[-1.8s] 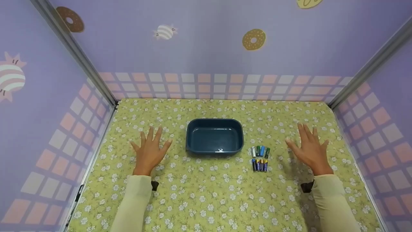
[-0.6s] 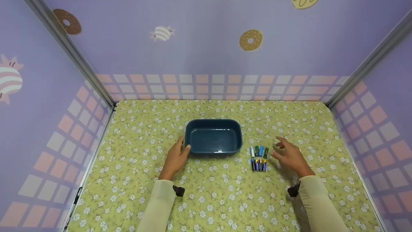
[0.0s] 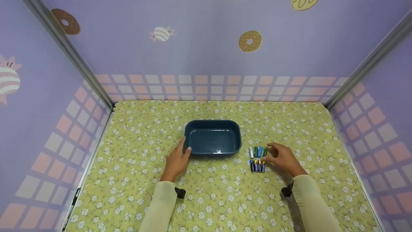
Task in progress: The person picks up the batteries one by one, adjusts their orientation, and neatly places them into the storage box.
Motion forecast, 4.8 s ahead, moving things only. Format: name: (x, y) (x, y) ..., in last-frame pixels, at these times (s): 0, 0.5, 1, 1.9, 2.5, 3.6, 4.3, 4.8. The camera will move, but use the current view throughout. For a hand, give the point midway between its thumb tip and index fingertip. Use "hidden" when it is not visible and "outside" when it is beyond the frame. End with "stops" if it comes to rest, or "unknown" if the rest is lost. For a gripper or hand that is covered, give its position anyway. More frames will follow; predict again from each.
dark green battery: (265, 152) (265, 152) (265, 152) (265, 151) (259, 140) (224, 125) (204, 125) (196, 130)
right hand: (262, 149) (261, 151) (261, 151) (261, 149) (254, 140) (219, 125) (199, 126) (192, 129)

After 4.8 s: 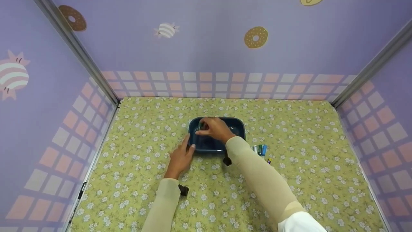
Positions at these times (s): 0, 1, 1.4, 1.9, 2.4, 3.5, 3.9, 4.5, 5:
dark green battery: (200, 127) (196, 135) stops
right hand: (196, 126) (193, 134) (192, 135) (192, 134) (196, 132) (249, 116) (266, 125) (268, 143) (267, 155)

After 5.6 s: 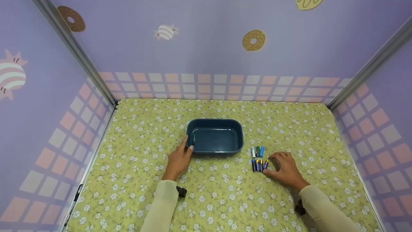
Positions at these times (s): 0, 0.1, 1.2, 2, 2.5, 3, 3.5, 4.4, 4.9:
dark blue battery with yellow tip: (265, 165) (265, 165) (266, 165) (266, 157) (262, 149) (252, 139) (237, 131) (208, 126) (198, 128)
right hand: (263, 162) (263, 163) (263, 164) (263, 156) (260, 148) (250, 138) (235, 131) (205, 126) (196, 128)

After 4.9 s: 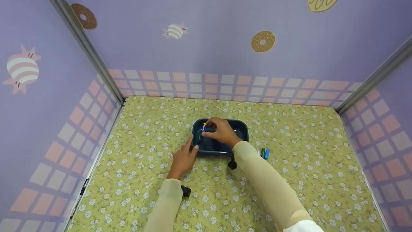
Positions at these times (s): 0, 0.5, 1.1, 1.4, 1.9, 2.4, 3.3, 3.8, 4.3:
dark blue battery with yellow tip: (204, 128) (202, 132) (202, 137) stops
right hand: (202, 127) (200, 131) (200, 136) (200, 136) (200, 137) (200, 137) (208, 128) (218, 122) (238, 117)

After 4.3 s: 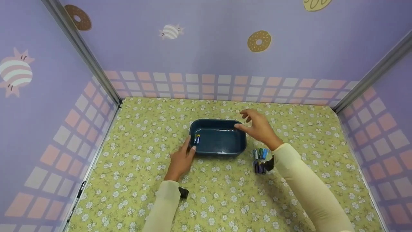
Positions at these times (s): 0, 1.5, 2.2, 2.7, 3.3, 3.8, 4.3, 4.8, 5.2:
right hand: (235, 117) (264, 134) (264, 141) (263, 144) (262, 148) (260, 150) stops

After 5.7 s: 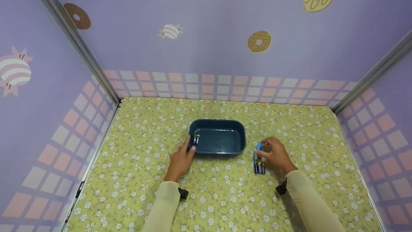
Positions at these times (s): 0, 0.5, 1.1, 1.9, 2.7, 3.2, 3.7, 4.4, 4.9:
light blue battery: (259, 147) (249, 140) (235, 132) (216, 129) (204, 134) (202, 138) stops
right hand: (255, 145) (245, 138) (231, 130) (213, 129) (200, 133) (198, 137) stops

